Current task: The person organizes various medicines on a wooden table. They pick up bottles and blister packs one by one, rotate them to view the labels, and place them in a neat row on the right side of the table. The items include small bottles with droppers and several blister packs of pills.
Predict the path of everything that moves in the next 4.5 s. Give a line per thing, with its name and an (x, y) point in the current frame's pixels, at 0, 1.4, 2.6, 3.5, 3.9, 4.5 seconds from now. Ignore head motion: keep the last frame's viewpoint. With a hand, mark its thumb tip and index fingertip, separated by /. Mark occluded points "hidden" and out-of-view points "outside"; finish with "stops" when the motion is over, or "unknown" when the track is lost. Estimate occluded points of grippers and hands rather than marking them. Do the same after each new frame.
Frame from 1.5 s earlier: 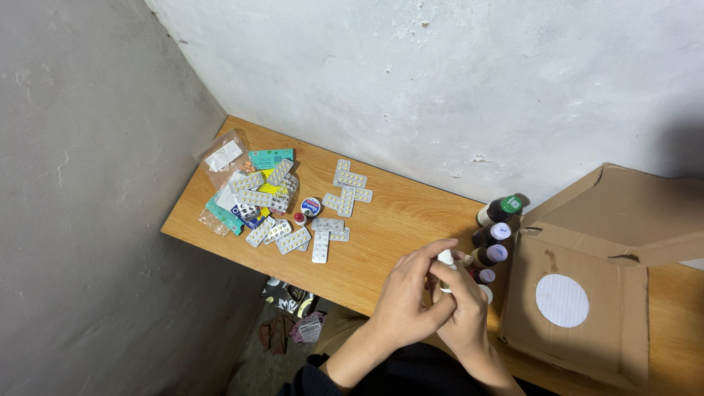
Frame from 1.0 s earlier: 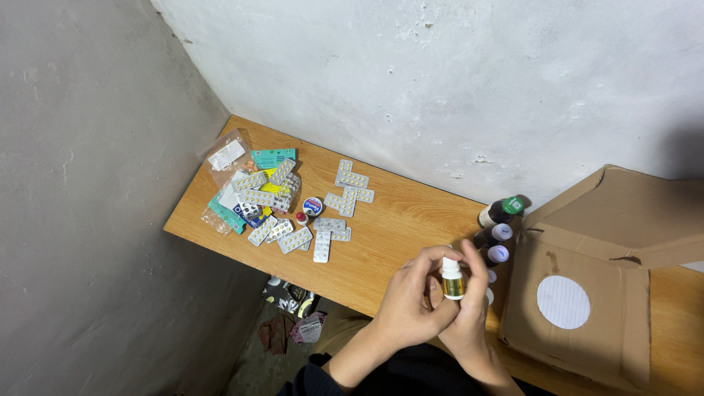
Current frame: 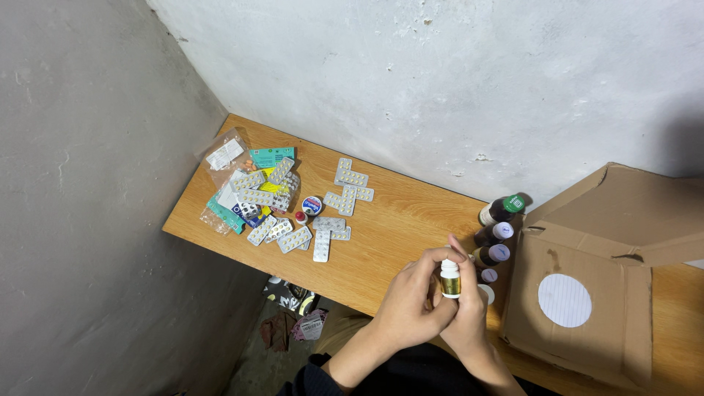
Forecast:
small white bottle with gold label: (450, 279) (439, 278) (423, 277) (472, 273) (455, 275) (462, 280)
left hand: (450, 297)/(456, 257) (440, 295)/(439, 260) (413, 297)/(424, 272) (423, 302)/(427, 267) (417, 307)/(430, 272) (414, 313)/(431, 272)
right hand: (432, 279)/(454, 239) (423, 287)/(439, 241) (431, 303)/(426, 250) (466, 282)/(470, 260) (455, 285)/(457, 269) (463, 288)/(462, 274)

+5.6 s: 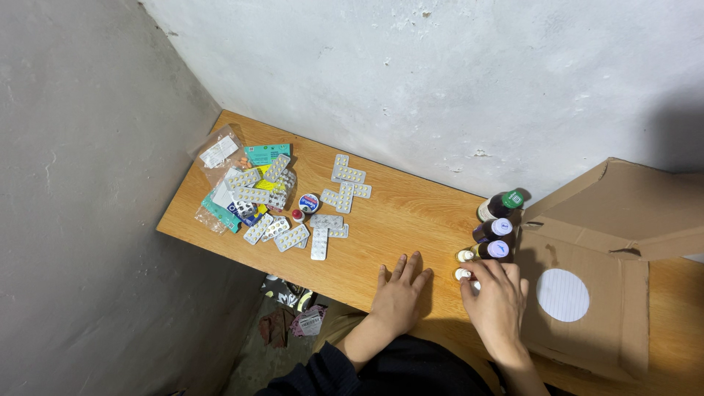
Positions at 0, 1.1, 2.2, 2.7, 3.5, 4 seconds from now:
red-capped dropper bottle with yellow label: (298, 216) (298, 216) (309, 218) (396, 258) (417, 263) (412, 263)
left hand: (412, 307)/(429, 268) (338, 250)/(319, 221) (332, 241)/(316, 214) (392, 280)/(398, 255) (417, 293)/(418, 254) (412, 291)/(417, 252)
right hand: (464, 280)/(466, 265) (391, 290)/(394, 251) (392, 292)/(394, 253) (419, 276)/(414, 254) (436, 279)/(422, 254) (429, 279)/(420, 255)

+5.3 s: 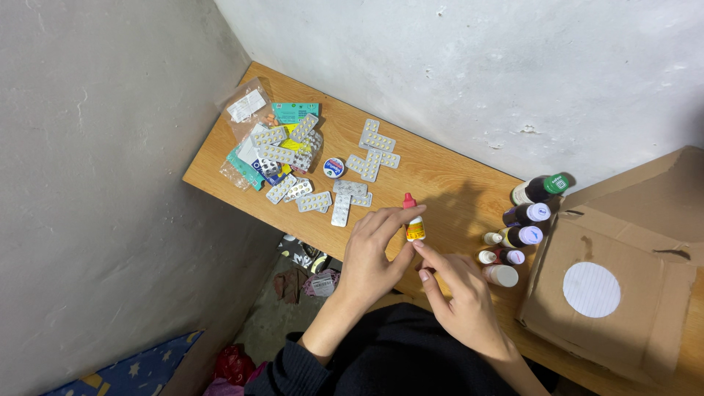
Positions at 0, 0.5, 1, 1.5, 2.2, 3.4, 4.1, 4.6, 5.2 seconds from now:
red-capped dropper bottle with yellow label: (414, 219) (412, 221) (409, 223) (414, 225) (413, 225) (415, 228) (413, 226) (432, 239) (452, 243)
left hand: (413, 245)/(420, 207) (413, 245)/(420, 208) (411, 249)/(416, 212) (413, 254)/(421, 215) (413, 251)/(420, 214) (415, 253)/(422, 216) (418, 250)/(420, 216) (432, 264)/(441, 228) (445, 269)/(440, 228)
right hand: (424, 274)/(420, 241) (428, 270)/(430, 236) (428, 268)/(425, 242) (422, 270)/(415, 248) (427, 268)/(423, 247) (429, 269)/(423, 249) (431, 267)/(430, 243) (437, 263)/(447, 245) (456, 255)/(461, 225)

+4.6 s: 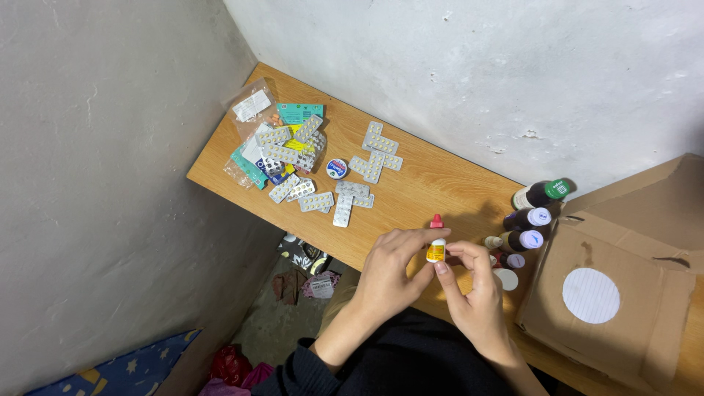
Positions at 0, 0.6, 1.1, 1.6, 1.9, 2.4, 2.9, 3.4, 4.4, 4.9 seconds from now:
red-capped dropper bottle with yellow label: (436, 241) (455, 244) (443, 259) (506, 238) (484, 246) (480, 245) (481, 244) (480, 244) (473, 244) (473, 244)
left hand: (435, 266)/(444, 230) (447, 270)/(444, 229) (435, 263)/(446, 240) (447, 265)/(454, 241) (457, 271)/(462, 243) (459, 287)/(465, 256) (458, 285)/(463, 252) (456, 283)/(461, 251) (397, 243)/(385, 210) (396, 242)/(387, 209)
right hand: (439, 265)/(450, 247) (458, 257)/(465, 228) (439, 264)/(450, 247) (505, 241)/(519, 223) (487, 255)/(491, 238) (482, 252)/(480, 240) (484, 251)/(484, 243) (481, 250)/(482, 241) (392, 234)/(400, 204) (396, 232)/(398, 205)

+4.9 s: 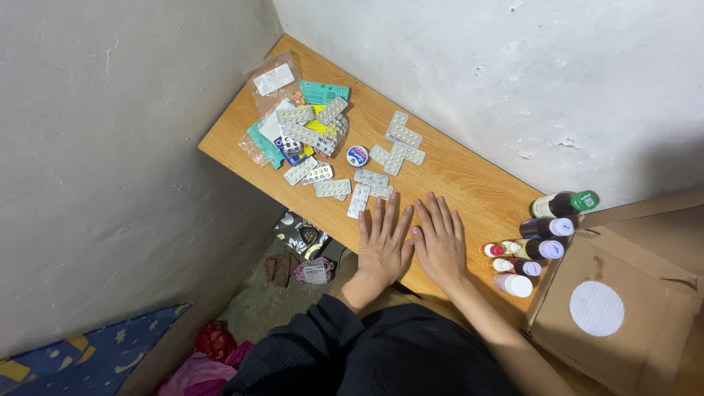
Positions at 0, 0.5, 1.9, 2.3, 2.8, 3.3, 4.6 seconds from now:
clear plastic pouch with white label: (267, 131) (267, 131) (267, 131) (267, 131) (267, 131) (264, 135) (356, 165)
left hand: (412, 240)/(408, 205) (412, 237)/(410, 203) (319, 193)/(299, 163) (317, 195)/(294, 166) (301, 184)/(270, 159) (296, 184)/(273, 168) (352, 218)/(351, 176)
right hand: (415, 229)/(420, 202) (414, 221)/(414, 193) (415, 201)/(419, 174) (416, 200)/(420, 173) (388, 213)/(394, 185) (370, 221)/(376, 193) (369, 230)/(390, 190)

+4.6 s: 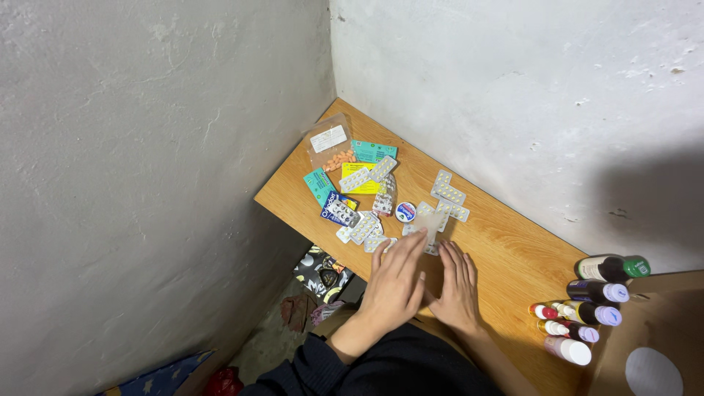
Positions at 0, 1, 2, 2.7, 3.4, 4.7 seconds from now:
clear plastic pouch with white label: (425, 227) (433, 259) (449, 266) (440, 265) (446, 238) (431, 234)
left hand: (420, 277)/(423, 238) (435, 304)/(452, 276) (422, 278)/(427, 243) (424, 290)/(436, 279) (417, 257)/(418, 218) (409, 244)/(414, 208)
right hand: (421, 283)/(444, 246) (446, 276)/(446, 260) (460, 266)/(484, 247) (441, 271)/(472, 238) (476, 255)/(511, 229) (436, 267)/(455, 233)

